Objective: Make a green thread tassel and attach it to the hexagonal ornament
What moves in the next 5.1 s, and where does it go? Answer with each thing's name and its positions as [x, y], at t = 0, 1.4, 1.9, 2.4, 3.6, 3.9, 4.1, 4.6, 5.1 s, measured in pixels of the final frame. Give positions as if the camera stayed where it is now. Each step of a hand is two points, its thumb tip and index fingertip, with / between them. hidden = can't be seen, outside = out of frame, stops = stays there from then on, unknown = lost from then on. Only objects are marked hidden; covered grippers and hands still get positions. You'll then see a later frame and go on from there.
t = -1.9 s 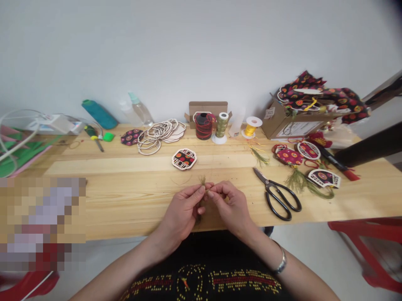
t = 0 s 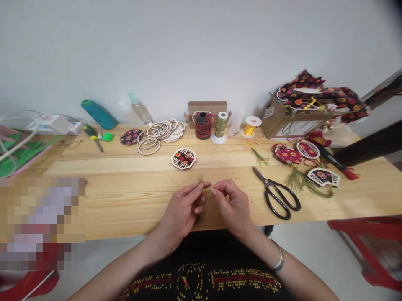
green thread bundle: [202, 189] [195, 189] [195, 183] [183, 174] [213, 197] [207, 200] [207, 200] [217, 188] [220, 185]
left hand: [206, 186]/[208, 184] [201, 180]/[204, 180] [198, 178]/[202, 187] [184, 167]/[187, 173] [218, 194]/[215, 209] [215, 191]/[214, 205] [215, 190]/[214, 204] [218, 193]/[218, 205] [212, 191]/[218, 190]
right hand: [214, 189]/[213, 193] [218, 177]/[216, 174] [238, 112]/[217, 127] [288, 6]/[242, 57] [218, 198]/[209, 189] [213, 191]/[213, 189] [213, 189]/[214, 188] [221, 176]/[224, 181] [235, 168]/[236, 175]

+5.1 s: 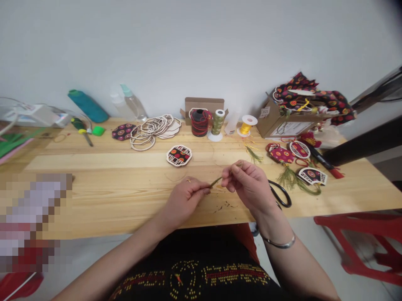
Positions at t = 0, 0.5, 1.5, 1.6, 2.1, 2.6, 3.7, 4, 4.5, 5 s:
green thread bundle: [215, 182] [213, 190] [201, 200] [201, 201] [200, 199] [205, 211] [206, 210] [203, 209] [198, 209] [196, 209]
black-handled scissors: [276, 191] [276, 191] [276, 191] [276, 191] [276, 191] [276, 191] [276, 191] [276, 191] [265, 186] [256, 191]
left hand: [207, 188]/[213, 187] [212, 190]/[219, 203] [209, 190]/[210, 191] [209, 190]/[210, 191] [203, 186]/[205, 191] [211, 196]/[206, 211] [209, 196]/[213, 200] [209, 193]/[212, 199] [202, 190]/[205, 193] [199, 187]/[202, 190]
right hand: [231, 165]/[231, 173] [220, 177]/[220, 183] [202, 227]/[199, 236] [202, 229]/[199, 237] [201, 255]/[191, 246] [208, 202]/[202, 183] [208, 191]/[212, 196] [219, 182]/[218, 186] [270, 193]/[267, 185] [252, 200]/[255, 193]

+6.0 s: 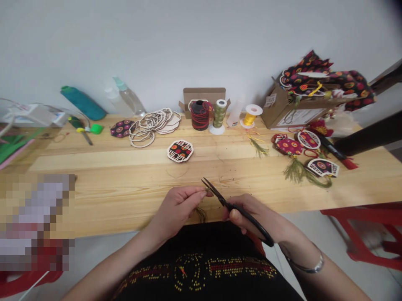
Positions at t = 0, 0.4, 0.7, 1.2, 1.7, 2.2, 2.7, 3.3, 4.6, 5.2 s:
green thread bundle: [200, 209] [200, 209] [196, 207] [189, 200] [195, 205] [203, 211] [205, 201] [208, 202] [209, 209] [207, 208]
black-handled scissors: [236, 210] [234, 208] [236, 209] [243, 228] [269, 182] [272, 183] stops
left hand: [205, 193]/[215, 194] [205, 192]/[215, 195] [199, 186]/[204, 189] [188, 177]/[192, 179] [199, 183]/[203, 186] [211, 193]/[210, 206] [204, 188]/[213, 189] [211, 196]/[215, 202] [212, 197]/[216, 201] [209, 199]/[212, 205]
right hand: [225, 219]/[230, 224] [225, 217]/[236, 225] [227, 223]/[239, 225] [240, 238]/[250, 230] [268, 183]/[273, 181] [208, 193]/[206, 188] [213, 182]/[216, 191] [213, 183]/[218, 193] [209, 189]/[214, 197] [219, 178]/[221, 185]

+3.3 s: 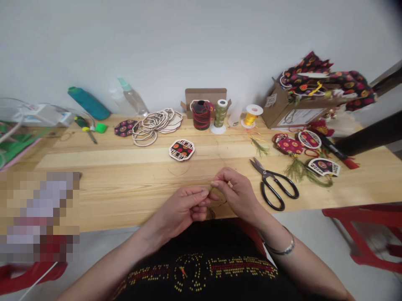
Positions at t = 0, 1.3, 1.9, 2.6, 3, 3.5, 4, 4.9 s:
green thread bundle: [209, 199] [210, 205] [208, 204] [185, 192] [199, 184] [205, 182] stops
left hand: [212, 193]/[216, 199] [212, 194]/[216, 198] [209, 196]/[213, 202] [189, 181]/[195, 184] [207, 177]/[212, 178] [211, 179]/[216, 177] stops
right hand: [214, 180]/[218, 190] [210, 186]/[214, 194] [220, 176]/[221, 183] [215, 184]/[214, 190] [219, 178]/[216, 182] [210, 184]/[210, 193] [210, 184]/[210, 192] [212, 187]/[206, 192]

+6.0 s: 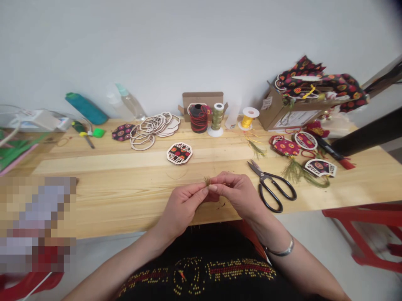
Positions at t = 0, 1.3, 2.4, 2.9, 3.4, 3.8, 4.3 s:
green thread bundle: [206, 186] [205, 197] [213, 183] [207, 192] [206, 201] [205, 200] [202, 202]
left hand: [211, 190]/[220, 189] [216, 190]/[220, 183] [215, 189]/[223, 200] [209, 186]/[212, 194] [208, 185]/[210, 187] [206, 182]/[208, 187] [203, 181]/[204, 187]
right hand: [209, 187]/[210, 185] [212, 177]/[222, 182] [220, 176]/[224, 181] [213, 211]/[212, 220] [208, 226]/[210, 234] [207, 223]/[207, 230] [212, 214]/[209, 219]

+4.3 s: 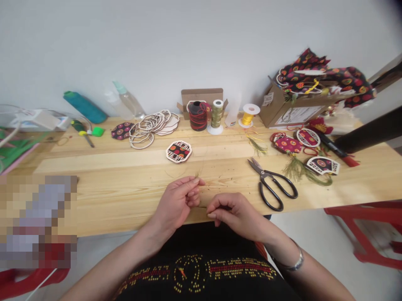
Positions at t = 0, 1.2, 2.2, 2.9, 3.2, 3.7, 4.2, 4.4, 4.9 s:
green thread bundle: [201, 201] [195, 211] [194, 214] [189, 209] [188, 211] [197, 195] [198, 198] [200, 198] [204, 196]
black-handled scissors: [270, 181] [265, 178] [223, 190] [236, 203] [255, 192] [256, 185] stops
left hand: [202, 180]/[203, 185] [201, 177]/[203, 180] [202, 183]/[207, 185] [192, 175]/[195, 177] [187, 169]/[198, 173] [179, 167]/[210, 171] [185, 172]/[214, 173] [187, 173]/[215, 176] [207, 190]/[213, 186]
right hand: [211, 213]/[209, 217] [268, 189]/[270, 176] [218, 204]/[228, 200] [234, 219]/[245, 216] [258, 200]/[262, 198] [222, 197]/[218, 186] [202, 199]/[202, 197] [204, 194]/[204, 194] [209, 186]/[210, 192]

